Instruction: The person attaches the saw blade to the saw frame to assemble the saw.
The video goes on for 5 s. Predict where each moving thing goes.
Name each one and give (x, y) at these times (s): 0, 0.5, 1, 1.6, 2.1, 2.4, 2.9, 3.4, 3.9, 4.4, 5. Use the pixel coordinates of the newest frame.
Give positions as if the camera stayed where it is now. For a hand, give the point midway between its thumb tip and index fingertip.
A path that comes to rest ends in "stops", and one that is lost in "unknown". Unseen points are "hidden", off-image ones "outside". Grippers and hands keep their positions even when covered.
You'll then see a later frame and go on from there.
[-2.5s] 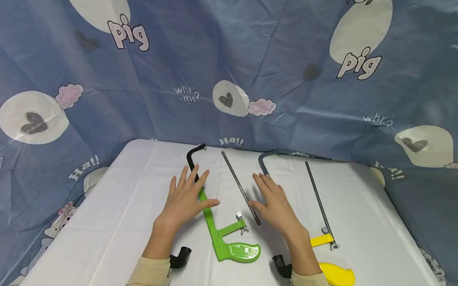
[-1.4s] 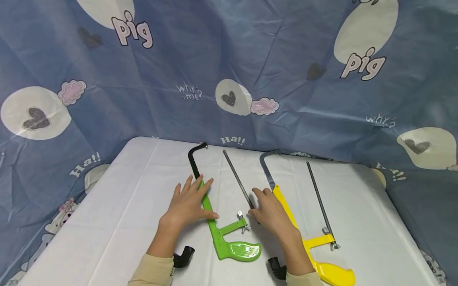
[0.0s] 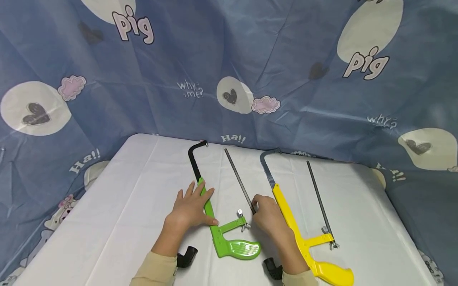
thin metal saw blade: (243, 185) (242, 185) (243, 185) (241, 183) (241, 184) (241, 181) (229, 178) (225, 179) stops
right hand: (252, 209) (250, 210) (252, 210) (248, 209) (251, 205) (246, 200) (235, 198) (231, 196) (232, 196) (230, 198) (231, 200)

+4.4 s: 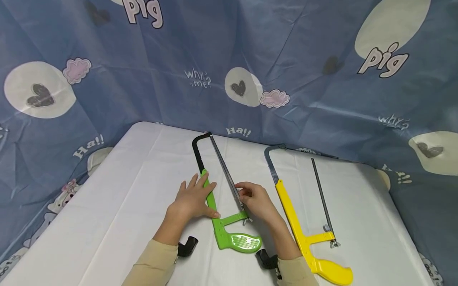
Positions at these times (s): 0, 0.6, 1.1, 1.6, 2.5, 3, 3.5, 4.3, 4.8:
right hand: (232, 192) (234, 193) (234, 193) (234, 195) (241, 201) (247, 217) (244, 222) (242, 222) (246, 222)

